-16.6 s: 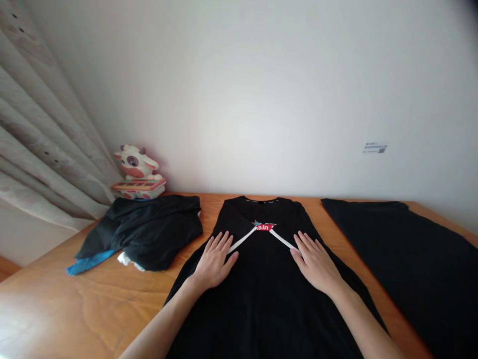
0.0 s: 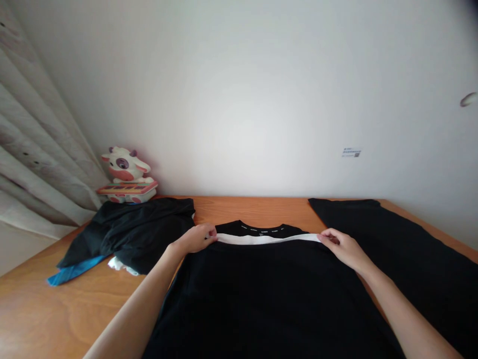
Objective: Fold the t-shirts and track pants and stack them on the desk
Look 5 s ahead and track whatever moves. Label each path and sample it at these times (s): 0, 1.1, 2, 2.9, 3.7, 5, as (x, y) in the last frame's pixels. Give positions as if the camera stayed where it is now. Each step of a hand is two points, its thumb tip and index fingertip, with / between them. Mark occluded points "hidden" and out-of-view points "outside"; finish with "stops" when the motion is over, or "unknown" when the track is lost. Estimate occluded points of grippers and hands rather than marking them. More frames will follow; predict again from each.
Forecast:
black long-sleeved shirt with white trim: (265, 297) (267, 295) (268, 286) (266, 281) (266, 282) (280, 280)
left hand: (216, 237)/(214, 239) (203, 227)/(204, 226) (272, 240)/(269, 224) (228, 230)/(220, 220) (221, 222)/(213, 219) (252, 210)/(252, 209)
right hand: (319, 236)/(320, 240) (333, 239)/(336, 240) (267, 223)/(263, 223) (293, 228)/(300, 221) (295, 228)/(302, 225) (358, 297)/(357, 293)

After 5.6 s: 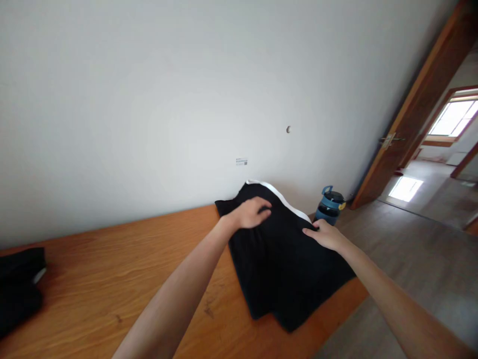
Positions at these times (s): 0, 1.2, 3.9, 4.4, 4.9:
black long-sleeved shirt with white trim: (284, 254) (270, 265) outside stops
black t-shirt: (18, 287) (18, 287) (18, 287) hidden outside
left hand: (270, 214)/(273, 209) (287, 337)/(283, 324) outside outside (65, 341)/outside
right hand: (304, 230)/(309, 230) (270, 266)/(268, 249) unknown

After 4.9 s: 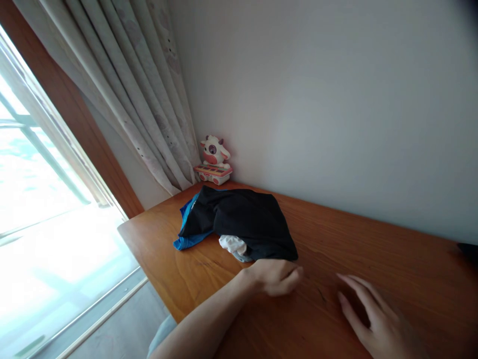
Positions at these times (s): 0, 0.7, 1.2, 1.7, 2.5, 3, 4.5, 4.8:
black t-shirt: (249, 221) (228, 210) (234, 211) (258, 214) (327, 261) (345, 274) (369, 269) (355, 268)
left hand: (308, 275)/(292, 294) (248, 231)/(248, 227) (227, 206)/(228, 208) (296, 269)/(299, 271) (276, 232)/(274, 227) (319, 294)/(305, 269) (275, 229)/(275, 229) (238, 208)/(238, 207)
right hand: (345, 298)/(341, 277) (346, 300)/(342, 292) unknown

